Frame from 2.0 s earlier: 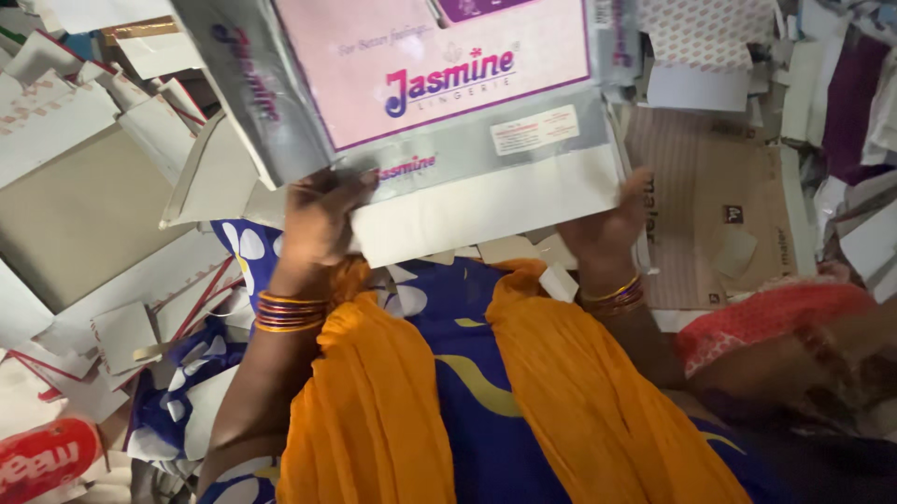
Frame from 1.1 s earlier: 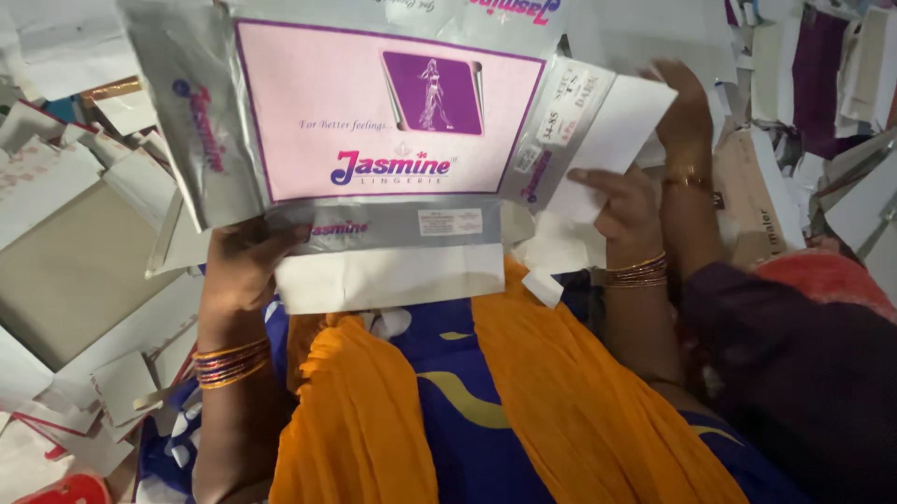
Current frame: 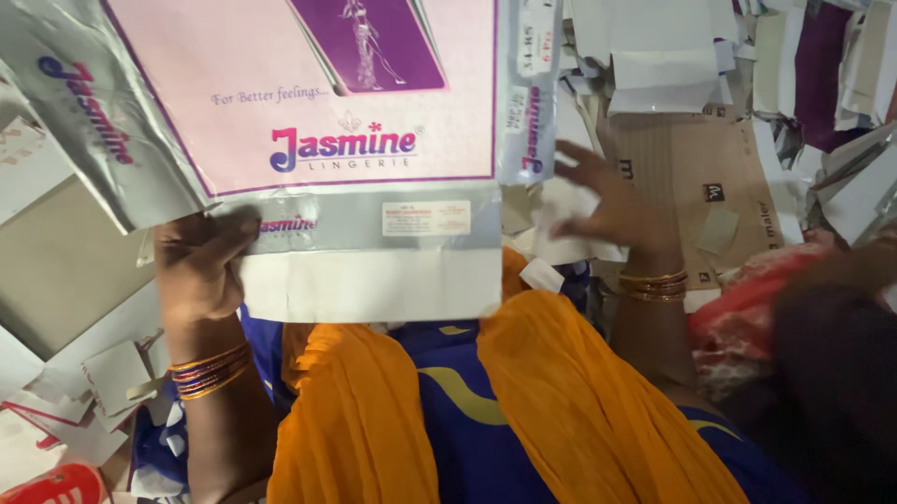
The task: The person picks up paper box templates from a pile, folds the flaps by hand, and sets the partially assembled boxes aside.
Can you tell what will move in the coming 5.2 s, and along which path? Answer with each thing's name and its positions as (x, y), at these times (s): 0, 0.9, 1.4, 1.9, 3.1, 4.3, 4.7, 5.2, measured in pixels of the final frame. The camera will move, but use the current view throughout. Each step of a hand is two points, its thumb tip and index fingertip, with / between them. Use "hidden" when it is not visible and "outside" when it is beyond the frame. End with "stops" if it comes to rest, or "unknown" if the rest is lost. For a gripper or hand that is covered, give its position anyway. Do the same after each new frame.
pink and silver Jasmine box template: (336, 95) (359, 135) (427, 87) outside hidden (531, 37) stops
orange-patterned white box template: (63, 266) (63, 266) (63, 266) (63, 266) (32, 289) (340, 153) (471, 128) (472, 116)
left hand: (250, 229)/(234, 206) (248, 218)/(238, 186) (173, 183)/(130, 149) (44, 271)/(4, 253) (181, 326)/(109, 306) (397, 246)/(378, 184) (354, 232)/(302, 166) (321, 224)/(313, 203)
right hand: (553, 222)/(551, 161) (568, 172)/(569, 135) (626, 110)/(619, 97) (717, 18)/(724, 8) (453, 244)/(431, 197) (406, 207)/(402, 174) (534, 196)/(526, 173) (626, 138)/(652, 105)

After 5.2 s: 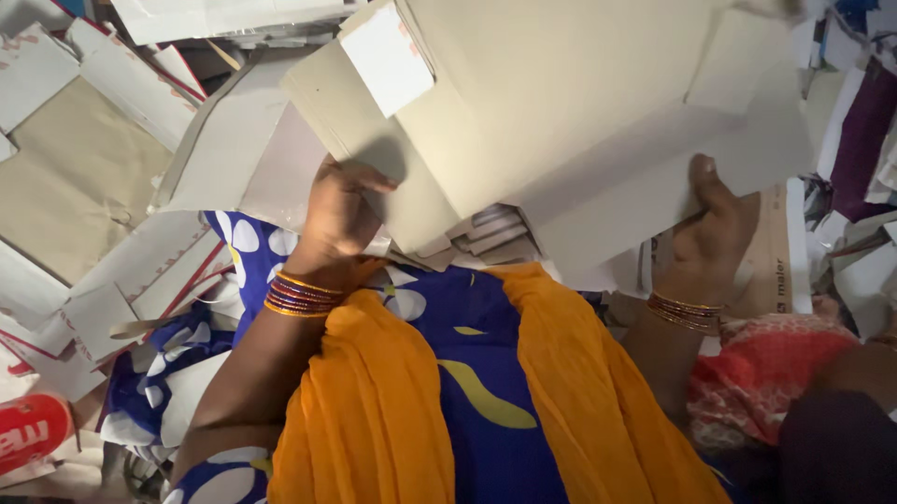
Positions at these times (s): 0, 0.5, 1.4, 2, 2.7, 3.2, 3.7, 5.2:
orange-patterned white box template: (561, 105) (485, 147) (505, 142) (512, 153) (477, 41) (596, 54) (697, 27) (438, 141)
left hand: (381, 177)/(376, 155) (417, 207)/(421, 201) (434, 215)/(431, 184) (415, 222)/(421, 191) (202, 12)/outside (261, 62)/(167, 10) (529, 202)/(533, 163) (297, 146)/(292, 109)
right hand: (699, 160)/(727, 135) (552, 186)/(572, 110) (593, 126)/(611, 81) (588, 101)/(596, 60) (734, 16)/outside (790, 20)/outside (714, 56)/(732, 28) (555, 296)/(527, 256)

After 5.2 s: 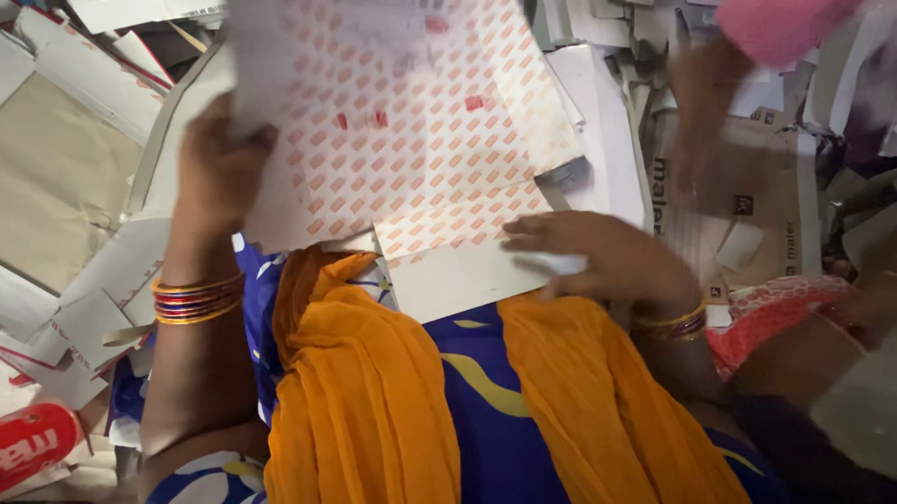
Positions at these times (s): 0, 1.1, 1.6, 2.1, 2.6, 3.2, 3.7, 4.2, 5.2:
orange-patterned white box template: (406, 119) (430, 93) (432, 73) (484, 111) (518, 137) outside outside outside outside
brown box template with white flaps: (421, 108) (421, 108) (421, 108) (421, 108) (421, 108) (421, 108) (421, 108) (421, 108) (507, 29)
left hand: (270, 133)/(261, 94) (273, 155)/(241, 94) (306, 143)/(281, 117) (95, 142)/(222, 91) (230, 49)/(222, 36) (374, 162)/(372, 132) (371, 164)/(376, 147) (381, 156)/(385, 134) (361, 153)/(362, 134)
right hand: (545, 274)/(515, 235) (673, 110)/(628, 99) (591, 154)/(591, 124) (644, 156)/(661, 116) (651, 160)/(659, 132) outside (746, 65)/(777, 74) (499, 89)/(521, 49) (602, 4)/outside

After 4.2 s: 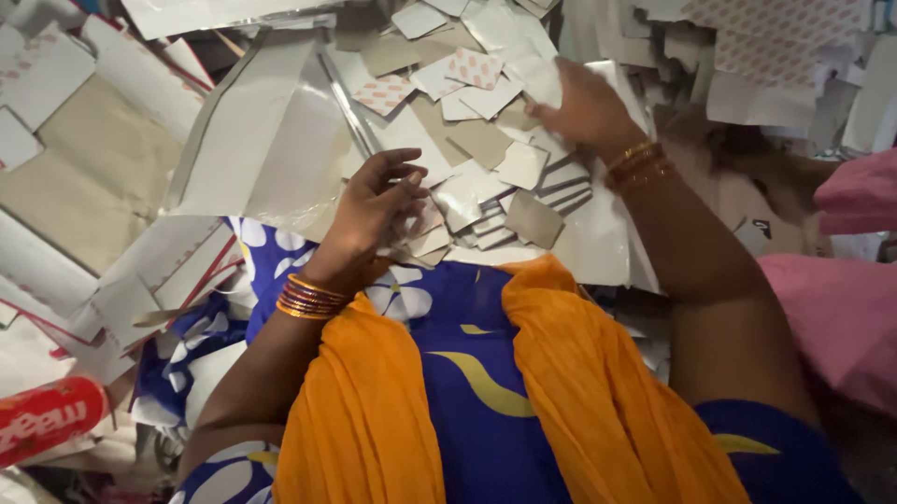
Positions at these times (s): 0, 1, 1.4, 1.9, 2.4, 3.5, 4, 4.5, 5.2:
brown box template with white flaps: (469, 137) (558, 63) (534, 79) (574, 48) (496, 155) (514, 150) (497, 181) (510, 179) (491, 168)
left hand: (415, 175)/(419, 153) (395, 169)/(395, 151) (400, 175)/(380, 143) (393, 189)/(355, 125) (411, 182)/(387, 159) (413, 241)/(452, 213) (418, 205)/(454, 183) (390, 239)/(404, 194) (407, 230)/(369, 177)
right hand: (530, 111)/(554, 74) (640, 41)/outside (676, 95)/(703, 20) (694, 114)/(717, 27) (519, 153)/(522, 94) (524, 218)/(513, 219) (564, 274)/(541, 242) (646, 207)/(612, 197) (659, 206)/(628, 186)

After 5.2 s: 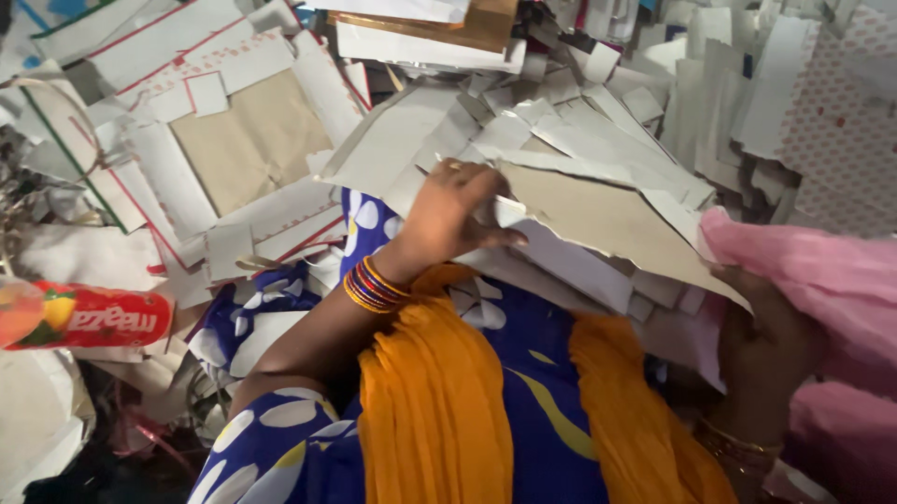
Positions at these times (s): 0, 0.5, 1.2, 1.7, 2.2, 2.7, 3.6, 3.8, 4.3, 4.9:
brown box template with white flaps: (596, 224) (559, 213) (559, 216) (563, 212) (575, 222) (574, 219) (574, 215) (573, 215) (573, 217) (578, 229)
left hand: (520, 250)/(509, 195) (489, 223)/(482, 202) (472, 226)/(472, 216) (473, 234)/(483, 209) (480, 262)/(488, 240) (482, 259)/(489, 238) (487, 261)/(489, 236) (483, 257)/(491, 235) (482, 256)/(490, 234) (486, 272)/(502, 231)
right hand: (746, 300)/(723, 274) (637, 320)/(632, 295) (624, 331)/(603, 304) (633, 318)/(624, 300) (636, 328)/(630, 306) (631, 316)/(627, 303) (633, 316)/(626, 302) (635, 318)/(627, 303) (632, 319)/(625, 304) (633, 317)/(634, 303)

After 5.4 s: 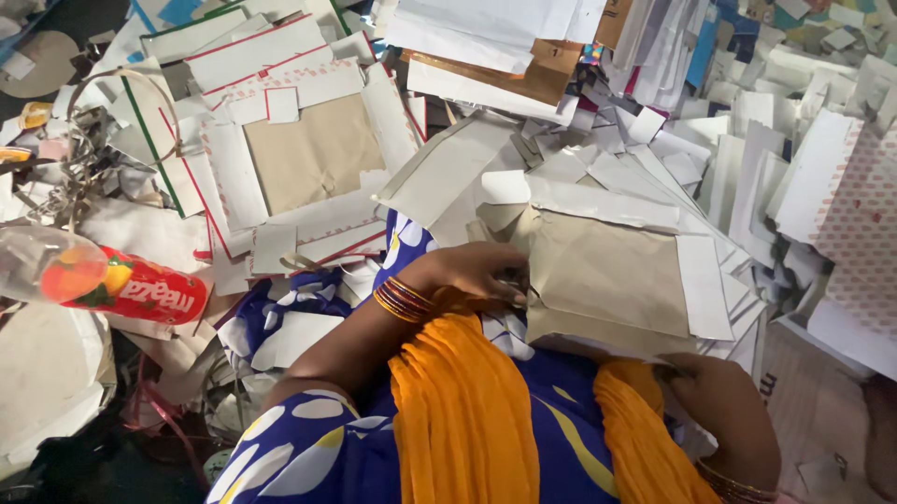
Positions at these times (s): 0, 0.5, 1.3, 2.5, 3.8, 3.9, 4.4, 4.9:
brown box template with white flaps: (605, 276) (607, 276) (603, 273) (596, 271) (607, 268) stops
left hand: (521, 300)/(519, 283) (519, 307)/(524, 285) (518, 308)/(521, 276) (510, 321)/(535, 274) (524, 280)/(520, 252) (525, 279)/(523, 249) (510, 258)/(521, 233) (513, 265)/(522, 242)
right hand: (661, 374)/(662, 359) (662, 371)/(660, 359) (659, 365)/(655, 357) (649, 359)/(653, 353) (653, 368)/(658, 356) (652, 364)/(656, 355) (661, 372)/(646, 355) (660, 375)/(646, 354)

